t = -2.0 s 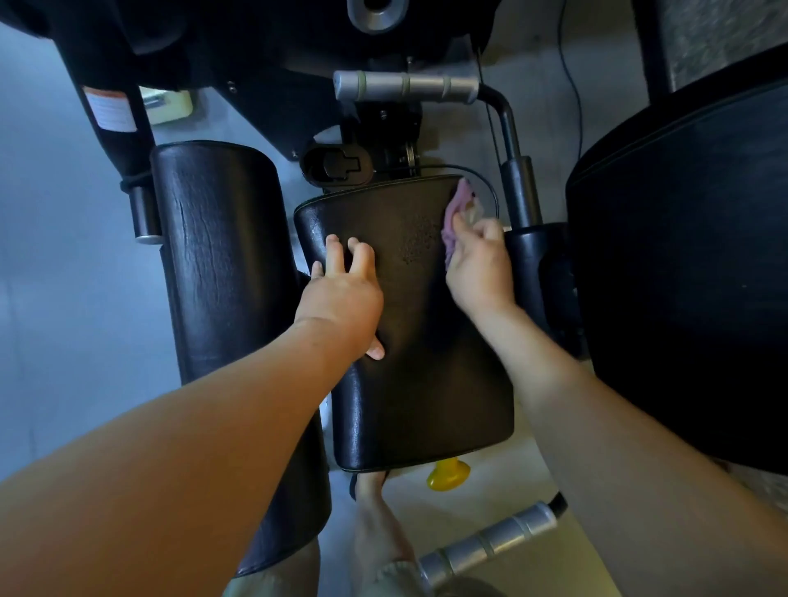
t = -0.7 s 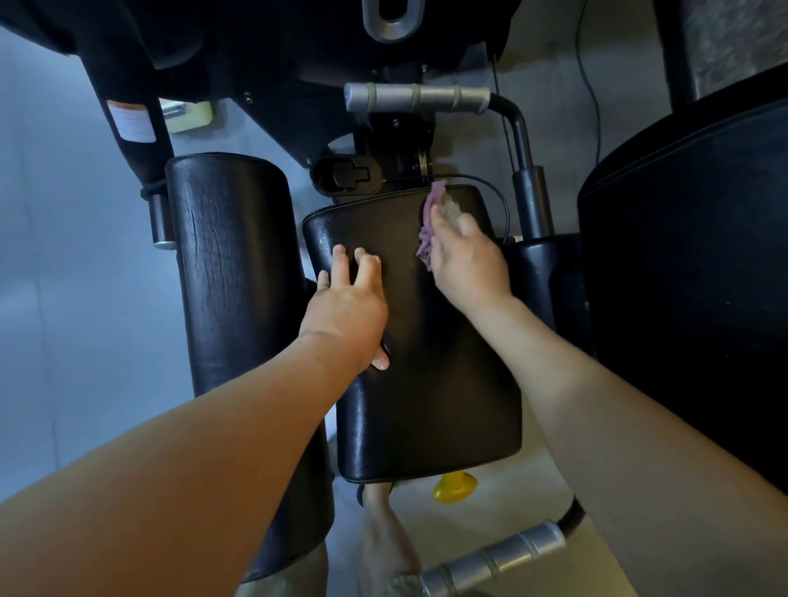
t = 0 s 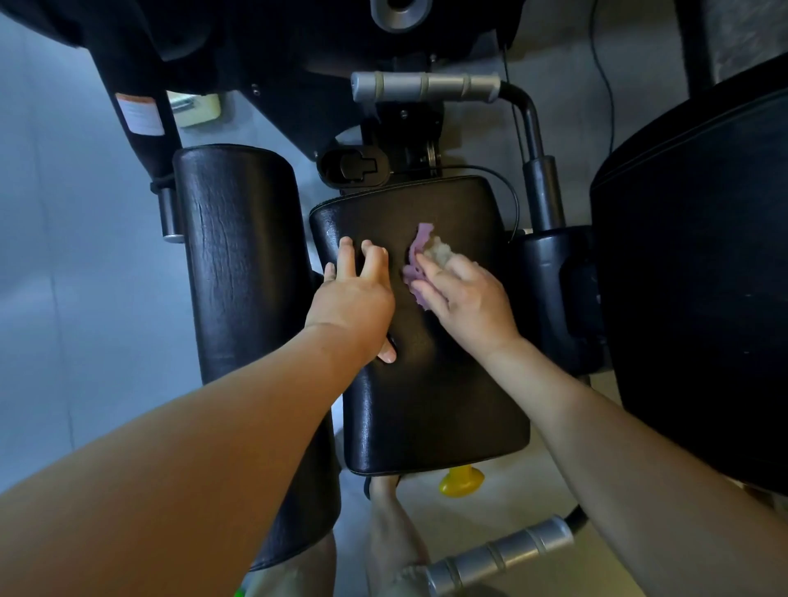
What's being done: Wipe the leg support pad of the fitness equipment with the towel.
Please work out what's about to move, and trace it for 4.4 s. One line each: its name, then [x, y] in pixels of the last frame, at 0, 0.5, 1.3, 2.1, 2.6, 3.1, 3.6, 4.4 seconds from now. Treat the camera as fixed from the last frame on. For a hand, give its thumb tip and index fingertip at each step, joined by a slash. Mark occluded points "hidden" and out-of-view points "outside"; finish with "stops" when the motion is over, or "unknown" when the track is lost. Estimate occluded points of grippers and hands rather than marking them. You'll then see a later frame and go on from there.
purple and grey towel: [426, 256] [425, 244] [493, 223] [421, 211] [378, 196] [318, 212] [320, 233] [338, 337]
left hand: [386, 353]/[374, 248] [386, 356]/[374, 247] [388, 356]/[374, 248] [337, 311]/[325, 260] [279, 319]/[250, 239] [267, 309]/[239, 241] [262, 312]/[247, 245] [275, 333]/[253, 267]
right hand: [419, 282]/[419, 257] [428, 273]/[420, 244] [481, 251]/[497, 226] [410, 252]/[419, 212] [368, 241]/[369, 197] [323, 223]/[316, 195] [327, 274]/[314, 245] [350, 380]/[337, 348]

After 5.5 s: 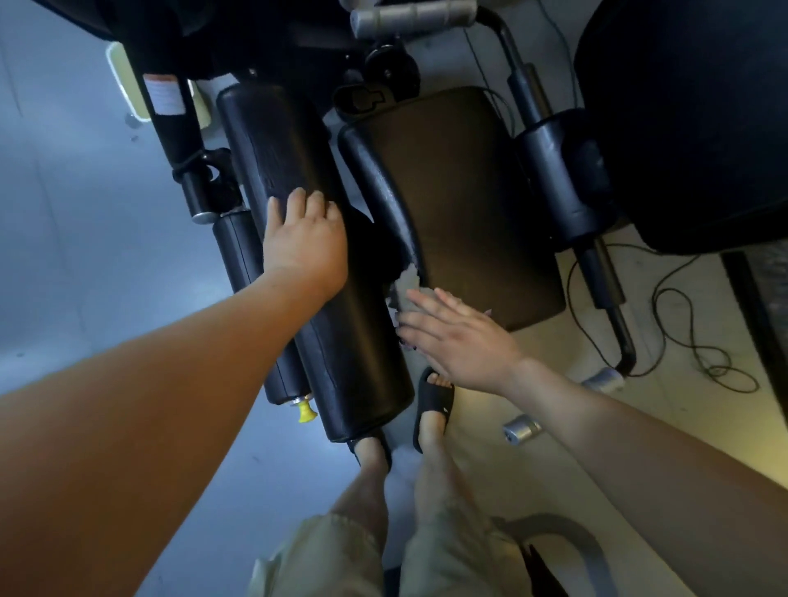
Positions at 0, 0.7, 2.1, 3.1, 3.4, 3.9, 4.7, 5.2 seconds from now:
purple and grey towel: [405, 299] [511, 268] [435, 335] [475, 181] [414, 223] [514, 144] [445, 83] [365, 106]
left hand: [331, 244]/[325, 200] [396, 285]/[391, 266] [395, 297]/[404, 272] [368, 223]/[370, 213] [355, 219]/[353, 205] [440, 219]/[407, 149] [423, 225]/[406, 146] [326, 186]/[325, 179]
right hand: [425, 345]/[401, 327] [500, 288]/[525, 263] [439, 318]/[427, 329] [476, 233]/[464, 194] [458, 263]/[409, 239] [517, 191]/[523, 149] [462, 86]/[432, 94] [392, 98]/[370, 109]

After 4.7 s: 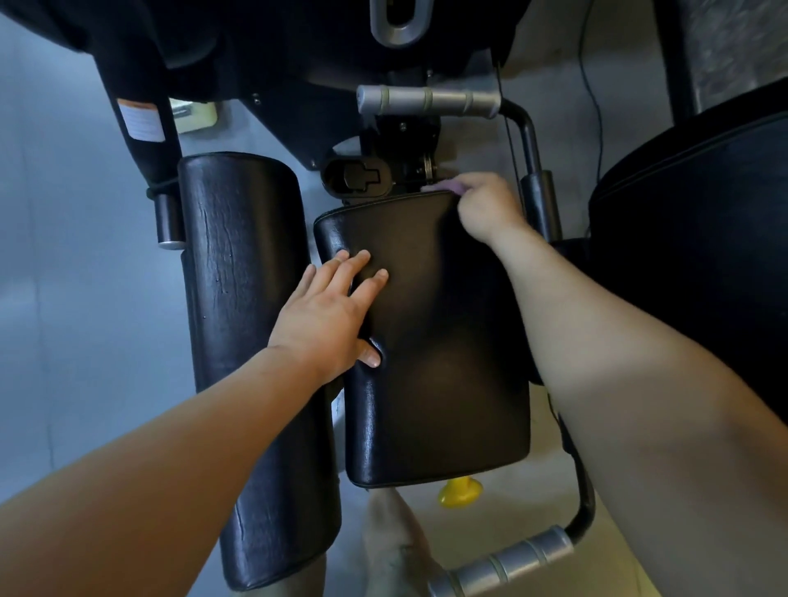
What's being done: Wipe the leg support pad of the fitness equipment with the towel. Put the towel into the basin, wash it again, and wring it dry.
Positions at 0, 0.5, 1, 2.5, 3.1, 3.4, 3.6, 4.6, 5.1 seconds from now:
purple and grey towel: [446, 187] [351, 196] [310, 258] [230, 190] [237, 312] [245, 357] [257, 403] [243, 522] outside
left hand: [383, 353]/[383, 260] [274, 303]/[281, 286] [163, 304]/[177, 275] [202, 200]/[197, 199] [202, 326]/[212, 318] [211, 369]/[214, 362] [223, 422]/[236, 401] [184, 512]/[209, 520] outside
right hand: [464, 195]/[430, 194] [381, 198]/[358, 198] [341, 268]/[308, 257] [264, 199]/[255, 176] [272, 322]/[261, 299] [279, 371]/[268, 345] [292, 414]/[280, 390] [278, 499]/[263, 497] outside

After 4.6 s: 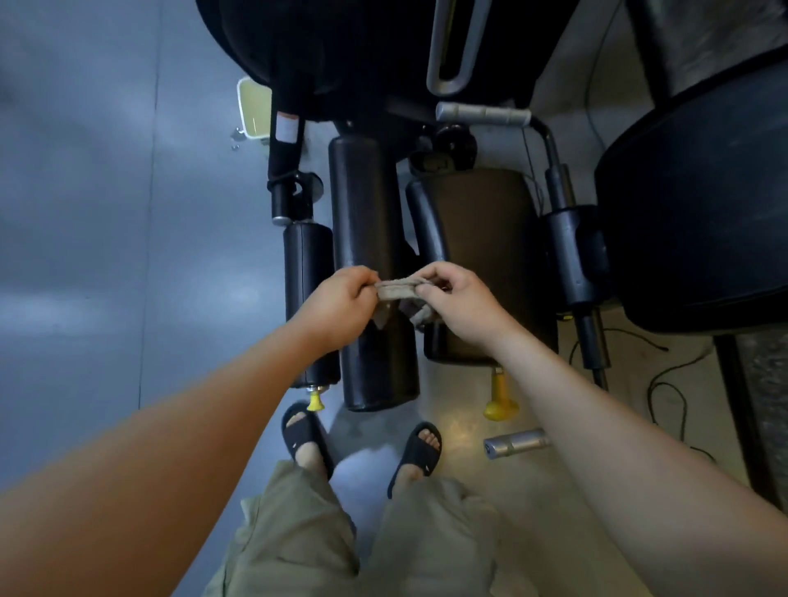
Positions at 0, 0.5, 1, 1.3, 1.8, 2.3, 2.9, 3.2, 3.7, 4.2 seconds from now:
purple and grey towel: [400, 297] [166, 198] outside outside outside outside [257, 84] [277, 114] stops
left hand: [372, 285]/[384, 291] [143, 187]/[156, 189] outside outside outside outside [251, 76]/[262, 76] [273, 110]/[273, 108] [283, 110]/[281, 115] [275, 117]/[273, 117]
right hand: [419, 286]/[410, 286] [193, 199]/[170, 191] outside outside outside outside [258, 82]/[263, 84] [273, 116]/[285, 123] [277, 102]/[267, 109] [279, 119]/[274, 121]

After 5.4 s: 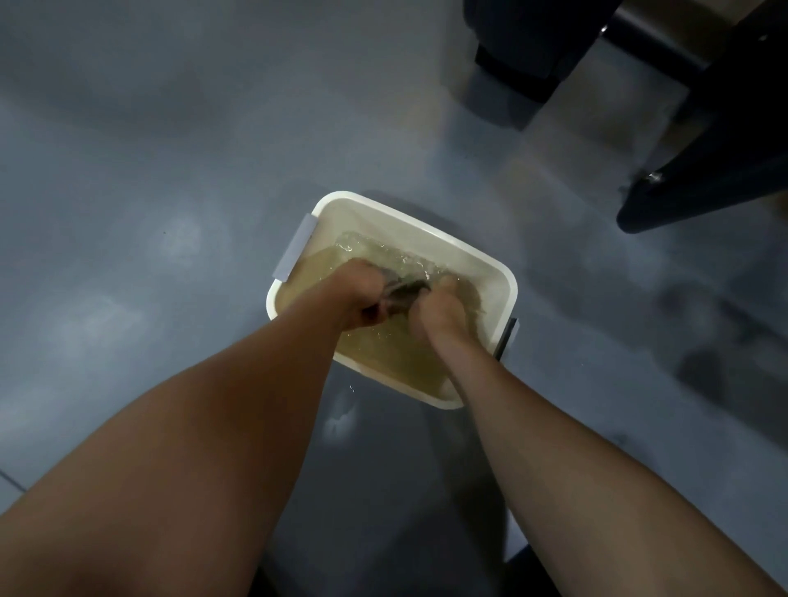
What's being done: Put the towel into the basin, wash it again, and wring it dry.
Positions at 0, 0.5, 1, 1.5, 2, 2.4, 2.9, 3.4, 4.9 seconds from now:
purple and grey towel: [404, 293] [383, 314] [373, 304] [378, 301] [393, 292] [398, 292] [397, 302] [390, 288] [392, 295]
left hand: [388, 284]/[400, 293] [377, 304]/[390, 298] [373, 296]/[375, 298] [378, 291]/[396, 304] [369, 301]/[377, 267] [392, 293]/[394, 286] [388, 321]/[394, 298] [377, 284]/[393, 292] [392, 320]/[391, 320]
right hand: [428, 290]/[428, 293] [397, 270]/[392, 300] [384, 281]/[384, 309] [382, 286]/[368, 304] [408, 292]/[408, 296] [399, 279]/[388, 293] [400, 305]/[393, 298] [424, 282]/[402, 283] [396, 302]/[408, 299]

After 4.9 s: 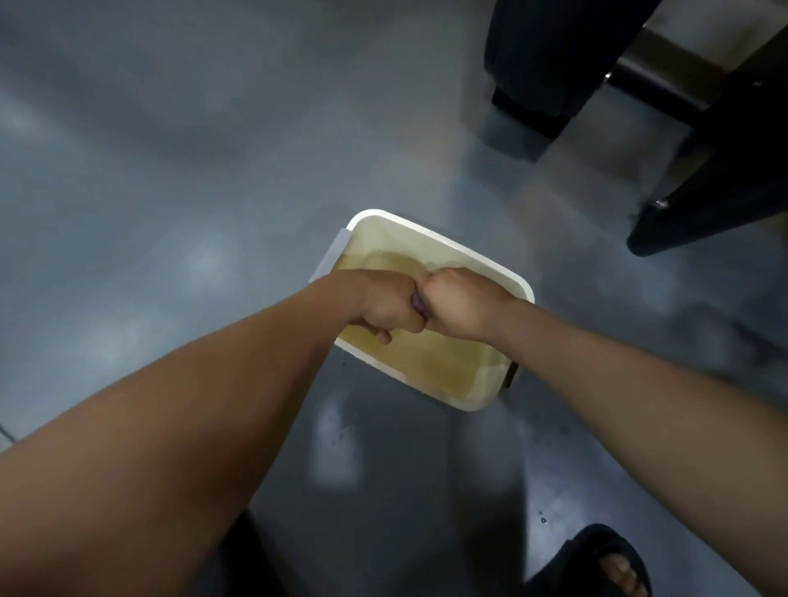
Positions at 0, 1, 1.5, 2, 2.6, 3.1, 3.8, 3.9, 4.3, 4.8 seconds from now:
purple and grey towel: [417, 303] [413, 308] [418, 308] [418, 307] [408, 310] [427, 305] [424, 314] [419, 313] [411, 273] hidden
left hand: [417, 326]/[416, 325] [400, 329]/[387, 322] [404, 314]/[393, 323] [402, 321]/[399, 327] [397, 335]/[384, 332] [412, 319]/[404, 326] [403, 304]/[403, 302] [391, 318]/[391, 299] [394, 298]/[373, 278] unknown
right hand: [420, 309]/[431, 307] [432, 306]/[433, 320] [416, 309]/[434, 313] [441, 313]/[440, 321] [420, 320]/[418, 304] [442, 311]/[442, 317] [418, 337]/[426, 337] [425, 334]/[427, 329] [436, 277]/[412, 273] unknown

